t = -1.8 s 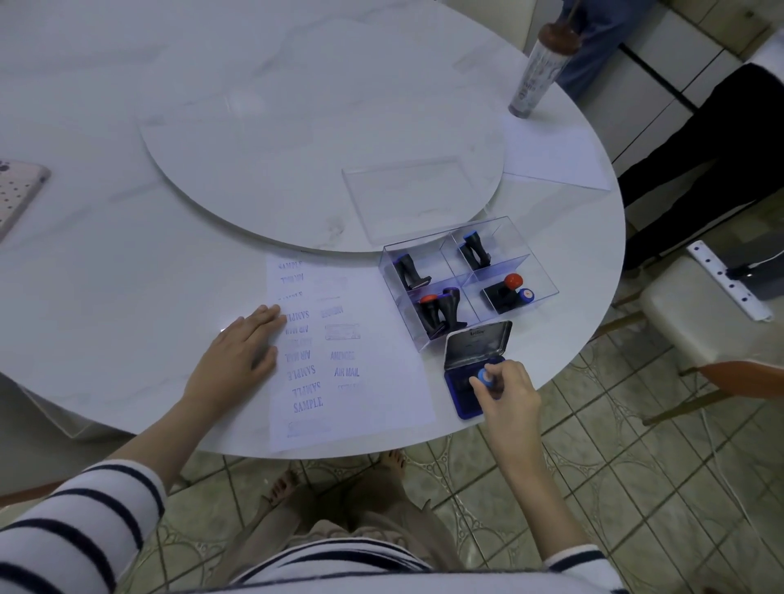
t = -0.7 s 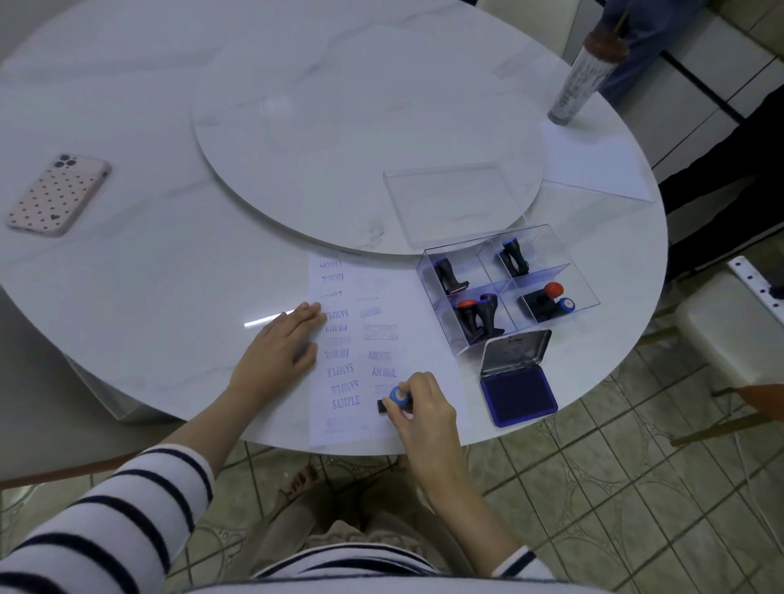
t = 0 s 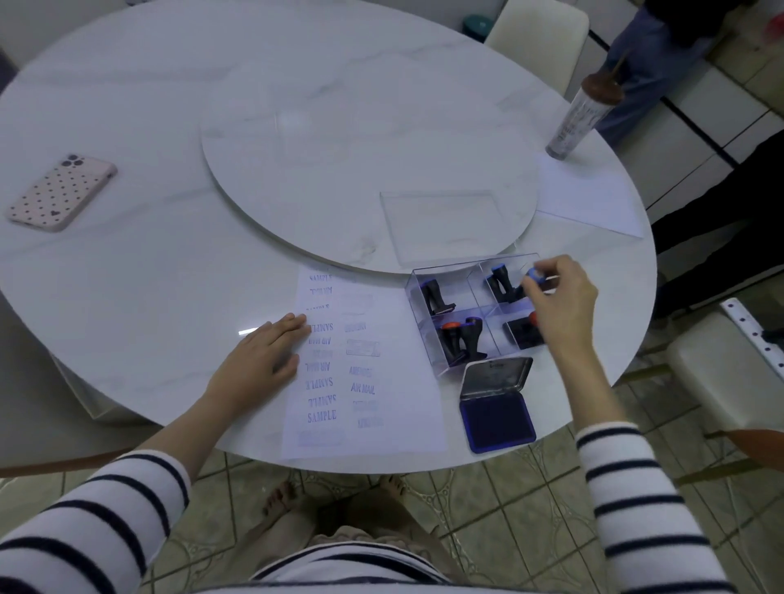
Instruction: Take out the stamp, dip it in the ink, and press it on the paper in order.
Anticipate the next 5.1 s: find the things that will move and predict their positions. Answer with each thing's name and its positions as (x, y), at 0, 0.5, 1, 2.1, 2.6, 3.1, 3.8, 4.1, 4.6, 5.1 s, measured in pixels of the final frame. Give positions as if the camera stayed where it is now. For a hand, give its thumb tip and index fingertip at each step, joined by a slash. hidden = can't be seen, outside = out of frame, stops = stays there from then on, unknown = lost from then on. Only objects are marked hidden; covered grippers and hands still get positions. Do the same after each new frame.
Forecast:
black stamp with light blue cap: (535, 280) (508, 276) (511, 283) stops
black stamp with dark blue cap: (437, 298) (437, 298) (436, 292) (506, 406) (495, 402) (488, 411) (374, 436) (374, 432) (439, 359) (471, 281)
right hand: (532, 276)/(535, 269) (505, 267)/(505, 258) (437, 295)/(440, 288) (501, 410)/(508, 393) (489, 407)/(496, 397) (478, 409)/(486, 399) (364, 433)/(376, 432) (364, 431)/(376, 433) (440, 348)/(453, 345) (467, 270)/(476, 264)

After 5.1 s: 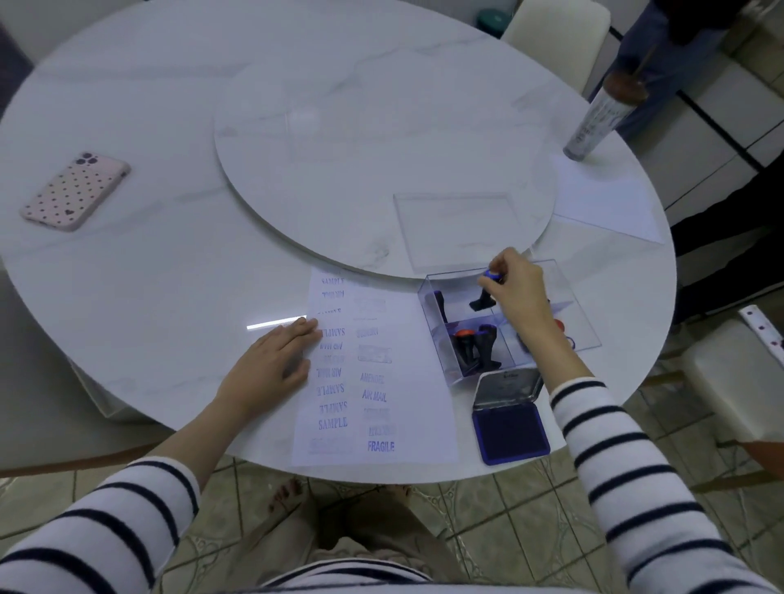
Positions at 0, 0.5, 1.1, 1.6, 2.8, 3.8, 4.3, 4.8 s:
black stamp with dark blue cap: (488, 289) hidden hidden (467, 300) stops
black stamp with purple cap: (441, 305) (443, 301) (468, 290) (431, 418) (502, 397) (506, 341) stops
left hand: (306, 360)/(317, 328) (306, 359)/(316, 330) (306, 360)/(317, 329) (306, 361)/(317, 329) (305, 359)/(317, 329) (305, 360)/(317, 329) (307, 360)/(318, 330) (371, 375)/(386, 347)
right hand: (483, 277)/(493, 271) (444, 292)/(448, 287) (467, 294)/(478, 274) (422, 422)/(432, 400) (495, 396)/(518, 389) (501, 312)/(495, 303) (502, 301)/(496, 289) (544, 338)/(538, 331)

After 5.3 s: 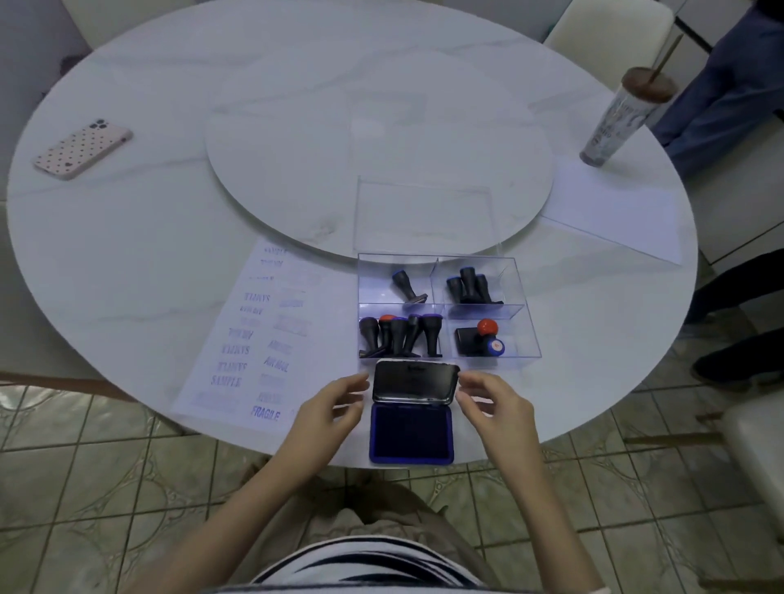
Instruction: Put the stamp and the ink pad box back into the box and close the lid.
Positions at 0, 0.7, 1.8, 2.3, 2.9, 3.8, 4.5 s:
black stamp with dark blue cap: (407, 287) (407, 287) (407, 287) (407, 287) (404, 284) (401, 279) (532, 304)
Artline ink pad tin: (413, 413) (410, 418) (391, 414) (366, 344) (348, 274) (297, 266) (384, 266)
left hand: (359, 400)/(371, 373) (355, 405)/(378, 383) (358, 419)/(350, 373) (349, 383)/(323, 298) (321, 301)/(321, 230) (275, 300)/(270, 226) (361, 290)/(370, 227)
right hand: (460, 394)/(456, 375) (461, 401)/(453, 384) (438, 416)/(436, 397) (416, 340)/(411, 322) (401, 265)/(392, 256) (398, 280)/(405, 278) (530, 315)/(535, 293)

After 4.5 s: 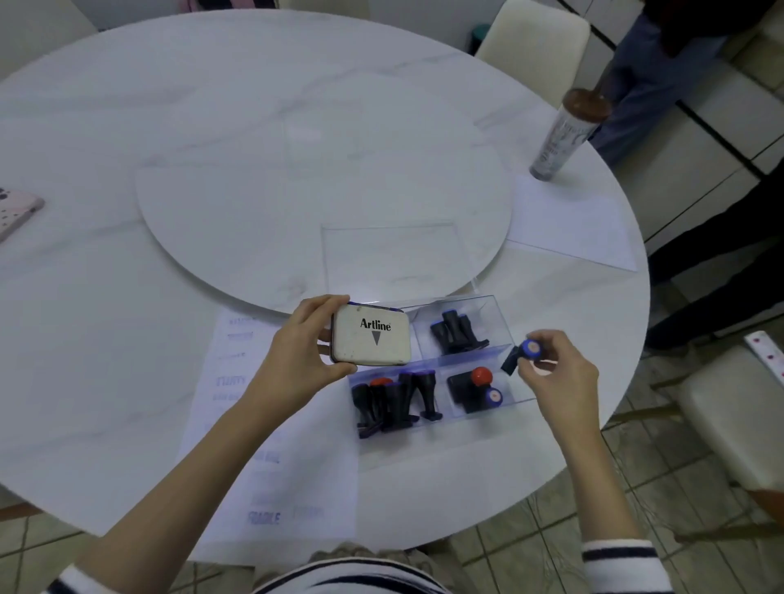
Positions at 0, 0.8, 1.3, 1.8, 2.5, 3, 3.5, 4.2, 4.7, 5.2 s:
black stamp with dark blue cap: (524, 353) (496, 381) stops
Artline ink pad tin: (371, 334) (386, 335) (379, 338) (381, 349) stops
clear plastic lid: (396, 265) (396, 265) (396, 265) (396, 265) (396, 265) (396, 265) (400, 264) (438, 356) stops
left hand: (352, 367)/(351, 298) (374, 367)/(364, 301) (372, 367)/(348, 305) (355, 387)/(337, 338) (354, 387)/(340, 339) (321, 297)/(320, 279) (323, 276)/(321, 266) (352, 382)/(346, 369) (357, 389)/(347, 375) (351, 390)/(346, 364)
right hand: (524, 363)/(527, 342) (408, 355)/(393, 299) (401, 367)/(371, 312) (398, 368)/(374, 336) (393, 352)/(377, 336) (463, 265)/(458, 253) (476, 267)/(473, 258) (527, 353)/(519, 340) stops

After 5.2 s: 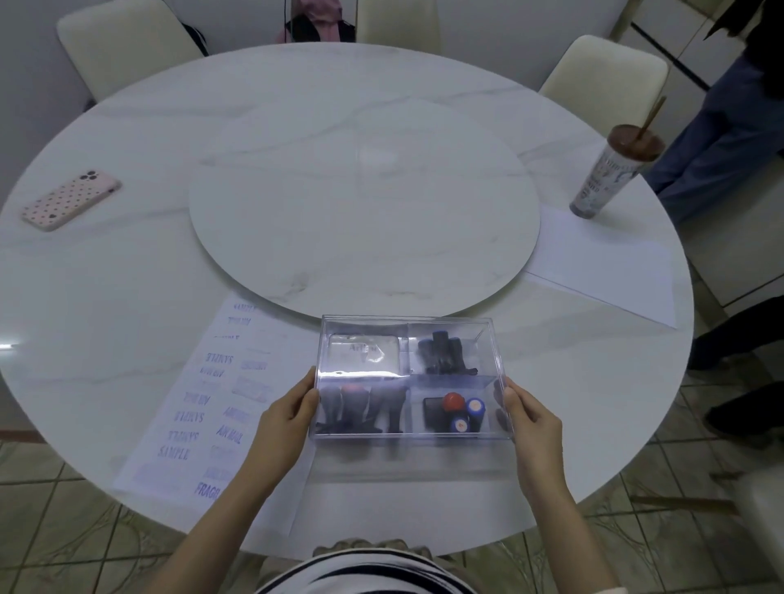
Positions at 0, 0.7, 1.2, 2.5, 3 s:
clear plastic lid: (410, 375) (402, 308) (367, 234) stops
clear plastic compartment box: (410, 386) (403, 322) (369, 254) stops
paper sheet with stamp marks: (230, 407) (230, 407) (230, 407) (281, 414) (368, 425)
left hand: (314, 387)/(319, 362) (298, 312)/(322, 318) (287, 237)/(306, 244) (247, 427)/(254, 362) (327, 430)/(320, 365)
right hand: (506, 390)/(501, 377) (499, 310)/(494, 311) (449, 241)/(443, 243) (322, 439)/(337, 385) (412, 438)/(407, 390)

